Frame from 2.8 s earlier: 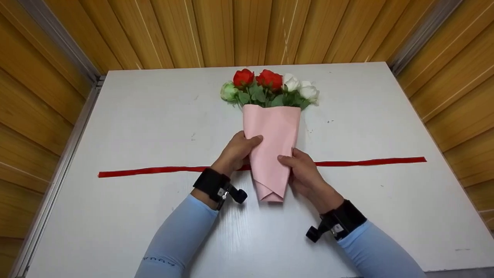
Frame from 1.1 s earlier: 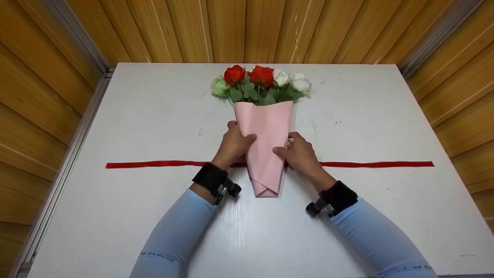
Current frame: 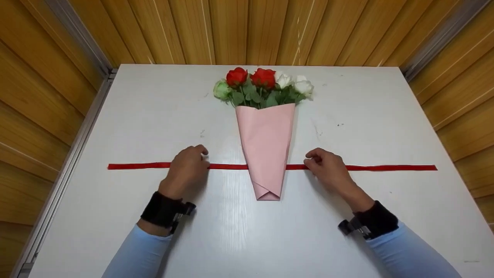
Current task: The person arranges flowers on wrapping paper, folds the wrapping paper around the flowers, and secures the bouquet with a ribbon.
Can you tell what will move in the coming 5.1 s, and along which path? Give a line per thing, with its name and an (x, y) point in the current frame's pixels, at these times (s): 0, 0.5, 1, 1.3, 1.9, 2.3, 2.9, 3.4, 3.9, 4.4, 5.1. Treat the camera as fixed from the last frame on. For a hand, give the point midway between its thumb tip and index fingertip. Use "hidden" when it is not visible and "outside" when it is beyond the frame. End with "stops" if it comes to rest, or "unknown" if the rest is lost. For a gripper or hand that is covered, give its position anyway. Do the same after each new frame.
red ribbon: (270, 167) (270, 167) (268, 166) (269, 166) (288, 163) (286, 157) (289, 158) (292, 158) (285, 153) (281, 149) (277, 155)
left hand: (211, 162) (207, 162) (218, 147) (228, 145) (260, 139) (267, 135) (268, 125) (284, 135) (292, 145) (287, 142) (282, 142)
right hand: (310, 162) (315, 174) (318, 167) (320, 164) (300, 156) (291, 155) (299, 154) (302, 143) (291, 128) (286, 147) (285, 153)

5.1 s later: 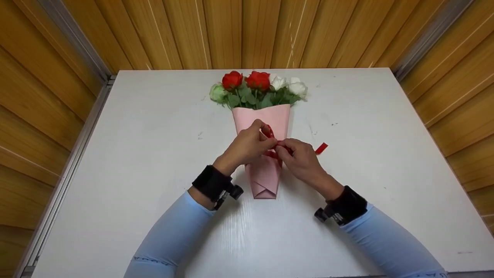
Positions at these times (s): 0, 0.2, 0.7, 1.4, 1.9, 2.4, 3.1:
left hand: (277, 141) (277, 146) (278, 157) (279, 154) (264, 146) (250, 145) unknown
right hand: (280, 152) (281, 153) (283, 158) (280, 159) (281, 157) (293, 154) unknown

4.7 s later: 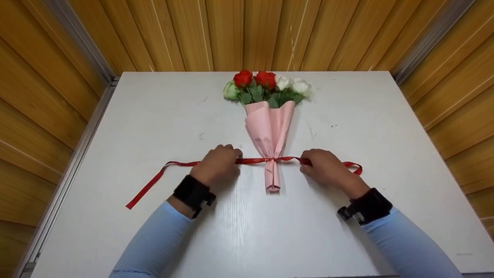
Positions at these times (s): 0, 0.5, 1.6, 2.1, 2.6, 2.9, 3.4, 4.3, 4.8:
red ribbon: (271, 160) (272, 160) (274, 157) (267, 155) (271, 155) (272, 154) (264, 156) stops
left hand: (239, 167) (245, 153) (274, 161) (274, 158) (275, 154) (276, 149) (269, 152) (257, 133) (253, 145)
right hand: (306, 168) (319, 165) (286, 111) (238, 121) (255, 123) (271, 131) (266, 152) (267, 158) (270, 154)

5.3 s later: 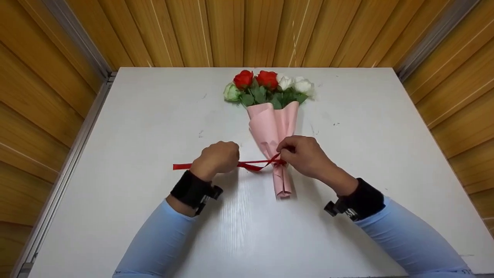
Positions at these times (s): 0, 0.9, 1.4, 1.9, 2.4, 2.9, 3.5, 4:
left hand: (239, 164) (268, 176) (282, 186) (323, 202) (291, 214) (284, 155) stops
right hand: (285, 154) (284, 154) (285, 151) (282, 150) (283, 151) (284, 151) (290, 184) (294, 181)

